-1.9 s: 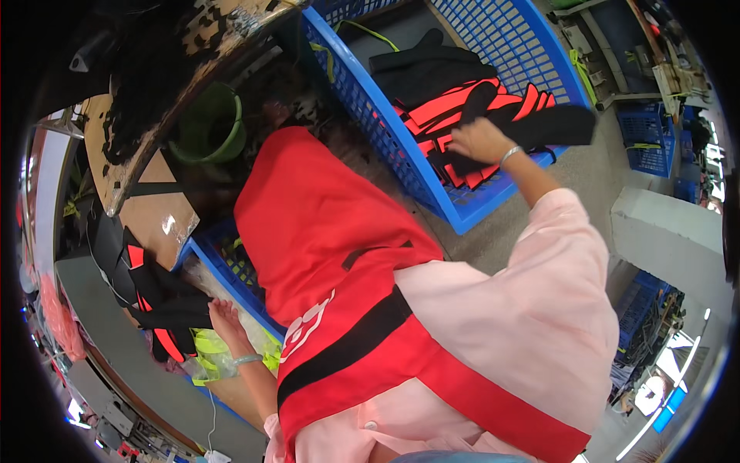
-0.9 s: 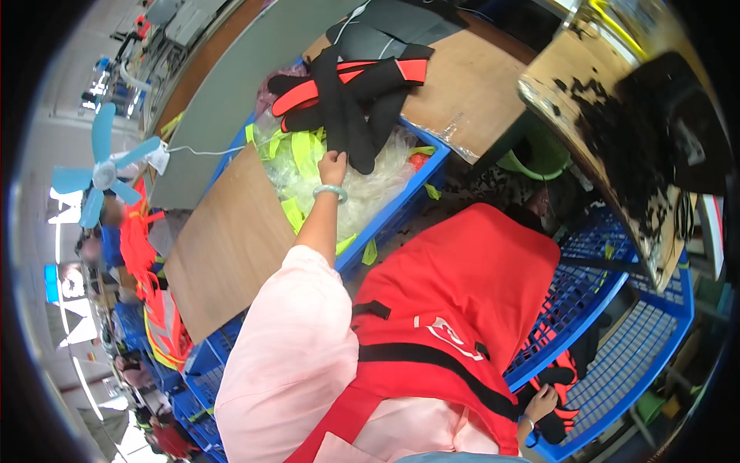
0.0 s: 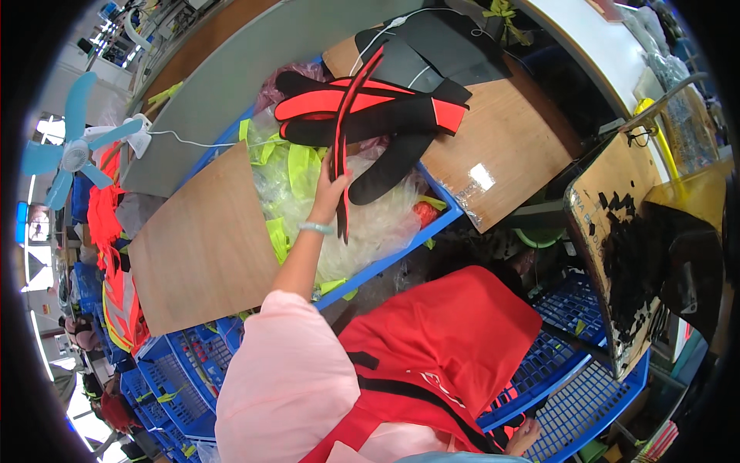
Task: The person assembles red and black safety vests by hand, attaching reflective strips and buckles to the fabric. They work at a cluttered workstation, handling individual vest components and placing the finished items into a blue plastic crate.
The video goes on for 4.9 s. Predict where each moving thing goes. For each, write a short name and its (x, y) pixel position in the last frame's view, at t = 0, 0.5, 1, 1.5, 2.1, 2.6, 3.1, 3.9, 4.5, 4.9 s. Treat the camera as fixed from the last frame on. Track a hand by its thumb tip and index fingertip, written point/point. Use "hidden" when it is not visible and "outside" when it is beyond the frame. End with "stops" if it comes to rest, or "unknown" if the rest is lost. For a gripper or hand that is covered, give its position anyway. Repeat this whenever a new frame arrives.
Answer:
red and black padded strap: (342, 133) (462, 362) (494, 362) (505, 277) (589, 289) (626, 251) (635, 234) (631, 258) (606, 428) (625, 405)
red and black padded strap: (346, 144) (439, 231) (456, 345) (475, 365) (538, 358) (606, 327) (608, 328) (593, 324) (573, 378) (583, 374)
left hand: (349, 176)/(335, 151) (318, 313)/(375, 293) (519, 303)/(522, 283) (579, 362)/(580, 342) (614, 336)/(622, 319) (650, 290)/(650, 267) (663, 266)/(654, 249) (652, 270)/(647, 253) (622, 328)/(635, 318) (642, 311)/(651, 297)
right hand: (529, 420)/(529, 421) (499, 270)/(501, 234) (492, 332)/(489, 320) (559, 380)/(557, 371) (626, 350)/(628, 340) (661, 315)/(653, 310) (671, 298)/(665, 299) (631, 348)/(636, 332) (638, 415)/(648, 409) (657, 376)/(663, 364)

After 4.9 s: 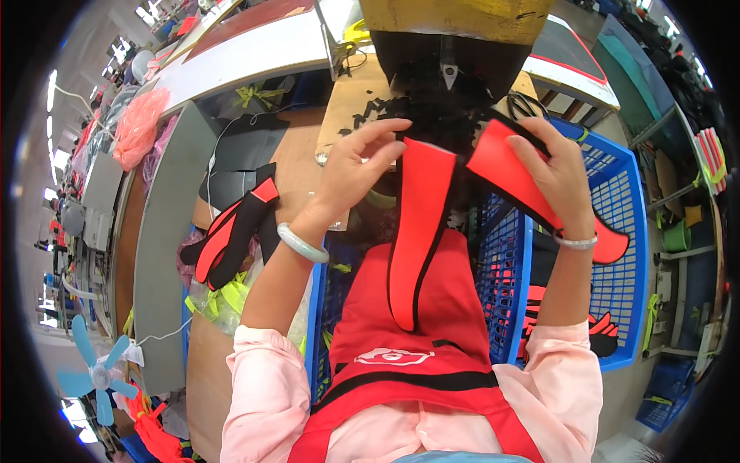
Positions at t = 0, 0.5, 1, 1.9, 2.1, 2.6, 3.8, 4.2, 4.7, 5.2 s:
red and black padded strap: (546, 194) (523, 158) (518, 138) (548, 193) (554, 204) (556, 248) (528, 206) (514, 149) (508, 126) (591, 285)
red and black padded strap: (416, 231) (423, 222) (422, 212) (474, 262) (477, 277) (411, 280) (340, 162) (358, 123) (370, 114) (349, 161)
left hand: (401, 145)/(406, 129) (430, 97)/(432, 105) (428, 84)/(429, 91) (467, 197)/(492, 195) (492, 255)/(517, 224) (411, 275)/(437, 235) (416, 125)/(394, 131) (413, 88)/(404, 89) (406, 68)/(396, 68) (384, 126)/(371, 130)
right hand: (513, 141)/(519, 128) (471, 117)/(475, 110) (469, 104)/(473, 99) (524, 150)/(527, 139) (537, 162)/(536, 151) (518, 202)/(529, 183) (487, 166)/(490, 156) (473, 115)/(479, 115) (477, 96)/(484, 94) (546, 277)/(558, 278)

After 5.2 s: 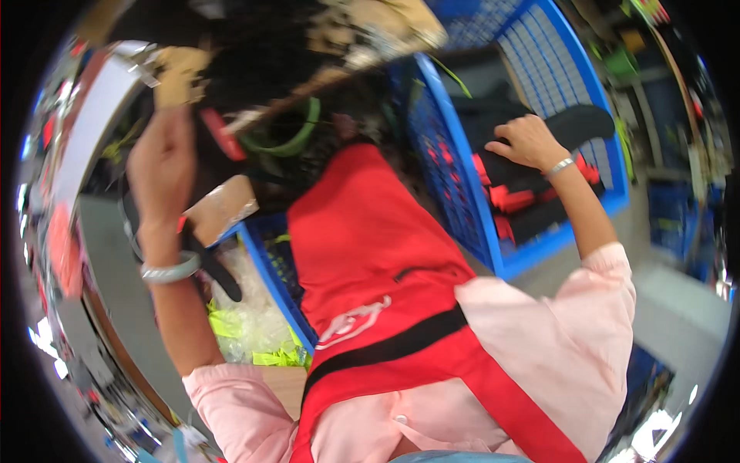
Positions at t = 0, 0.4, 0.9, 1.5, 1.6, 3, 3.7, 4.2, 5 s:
red and black padded strap: (549, 139) (558, 207) (562, 207) (562, 207) (562, 207) (562, 207) (562, 207) (562, 207) hidden
red and black padded strap: (191, 162) (191, 176) (203, 160) (172, 132) (170, 129) (224, 178) (623, 141) (600, 135) (559, 210)
black padded strap: (197, 272) (197, 272) (197, 272) (197, 272) (197, 272) (197, 272) (212, 253) (234, 247) (239, 272)
left hand: (184, 110)/(181, 121) (185, 128)/(183, 137) (219, 95)/(215, 103) (223, 53)/(214, 63) (219, 48)/(211, 58) (264, 107)/(255, 113) (232, 254)/(203, 262) (260, 287)/(228, 279) (272, 315)/(237, 315)
right hand: (490, 148)/(506, 143) (516, 214)/(527, 208) (509, 156)/(513, 155) (253, 35)/(261, 44) (252, 29)/(260, 42) (304, 230)/(290, 201) (667, 122)/(677, 120) (611, 151)/(616, 144) (550, 231)/(557, 211)

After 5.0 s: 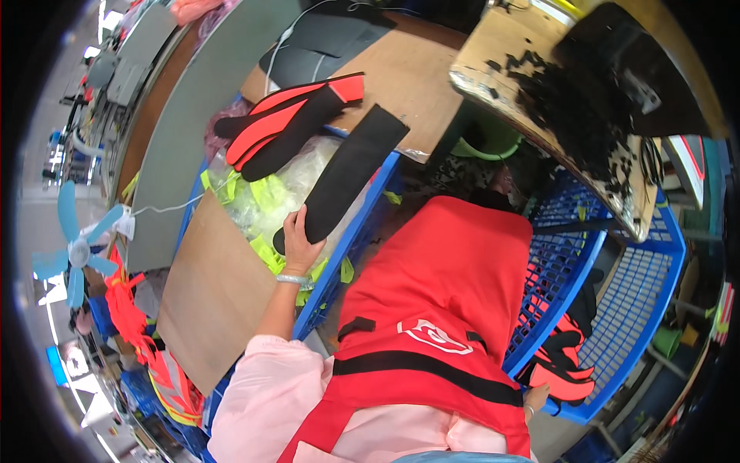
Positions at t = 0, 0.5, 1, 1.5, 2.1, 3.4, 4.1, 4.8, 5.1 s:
black padded strap: (345, 179) (336, 198) stops
red and black padded strap: (295, 133) (300, 120) (299, 150) (200, 208) (607, 335) (625, 313) (662, 237) (657, 189) (652, 184)
red and black padded strap: (264, 130) (264, 130) (264, 150) (266, 184) (344, 233) (420, 225) (532, 232) (525, 196) (522, 198)
red and black padded strap: hidden hidden (276, 140) (293, 175) (396, 273) (468, 280) (538, 242) (539, 200) (520, 193)
red and black padded strap: hidden (290, 87) (290, 87) (295, 178) hidden (456, 286) hidden hidden hidden
left hand: (322, 236)/(304, 205) (322, 133)/(300, 99) (318, 162)/(311, 139) (221, 217)/(209, 193) (329, 246)/(359, 184) (471, 174)/(470, 172) (616, 138)/(610, 139) (615, 97)/(609, 100) (612, 89)/(607, 92)
right hand: (531, 389)/(548, 383) (540, 396)/(550, 387) (574, 380)/(579, 378) (512, 272)/(529, 242) (597, 261)/(602, 235) (627, 298)/(629, 278) (637, 185)/(631, 174) (638, 140)/(631, 133) (636, 130)/(629, 125)

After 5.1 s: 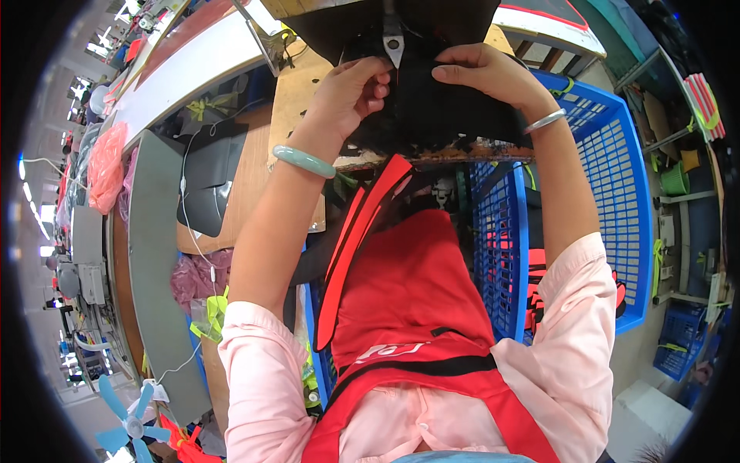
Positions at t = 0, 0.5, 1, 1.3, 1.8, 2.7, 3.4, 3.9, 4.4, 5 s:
red and black padded strap: (480, 110) (496, 143) (493, 110) (496, 123) (502, 210) (541, 282) (493, 146) (484, 113) (510, 135) (483, 162)
red and black padded strap: (353, 237) (344, 264) (346, 256) (352, 259) (344, 337) (333, 297) (291, 162) (296, 133) (294, 148) (330, 174)
red and black padded strap: (345, 237) hidden hidden hidden hidden hidden (324, 241) (317, 223) (321, 229) (344, 260)
red and black padded strap: hidden hidden hidden hidden hidden hidden (362, 194) (355, 185) (373, 184) (411, 228)
left hand: (384, 64)/(382, 70) (410, 189)/(413, 172) (395, 147)/(402, 162) (398, 172)/(399, 185) (403, 237)/(409, 227) (394, 287)/(402, 269) (358, 104)/(349, 110) (349, 75)/(344, 83) (351, 92)/(351, 96) (400, 129)/(395, 128)
right hand: (434, 74)/(436, 71) (461, 125)/(458, 109) (444, 77)/(448, 63) (444, 96)/(447, 78) (465, 181)/(460, 156) (477, 278)/(472, 257) (454, 99)/(452, 104) (438, 74)/(439, 77) (466, 82)/(478, 94) (439, 107)/(431, 120)

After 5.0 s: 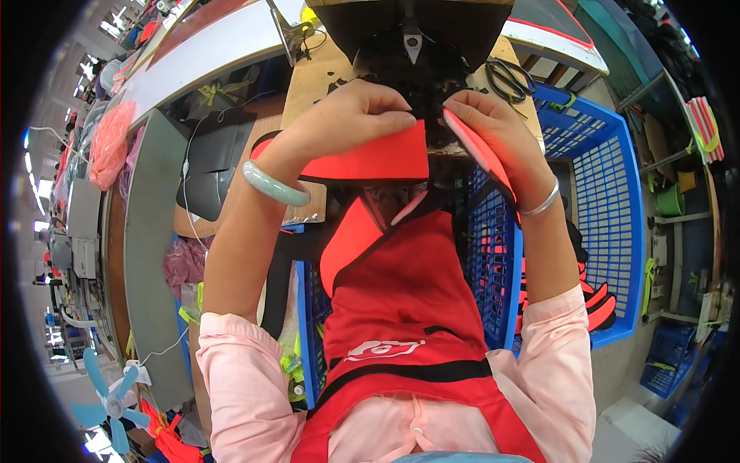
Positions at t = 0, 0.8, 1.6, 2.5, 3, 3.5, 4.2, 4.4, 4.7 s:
red and black padded strap: (486, 156) (475, 126) (455, 282) (506, 315) (501, 143) (496, 114) (492, 168) (490, 159) (483, 144)
red and black padded strap: (341, 156) (338, 111) (279, 232) (346, 300) (341, 119) (357, 108) (343, 197) (355, 185) (353, 158)
red and black padded strap: (347, 241) (346, 212) (334, 271) (499, 256) (484, 101) (475, 75) (466, 121) (464, 116) (458, 102)
red and black padded strap: (414, 214) (403, 168) (381, 254) (417, 278) (413, 212) (419, 160) (413, 209) (415, 198) (404, 184)
left hand: (411, 120)/(406, 120) (394, 67)/(390, 68) (313, 165)/(315, 158) (378, 251)/(376, 231) (387, 76)/(382, 79) (384, 58)/(380, 59) (385, 97)/(402, 100) (389, 92)/(407, 95) (388, 82)/(398, 89)
right hand: (449, 102)/(440, 115) (447, 54)/(439, 62) (410, 230)/(414, 217) (474, 257)/(486, 251) (459, 85)/(467, 89) (457, 62)/(465, 65) (443, 104)/(454, 106) (441, 98)/(453, 102) (434, 86)/(447, 92)

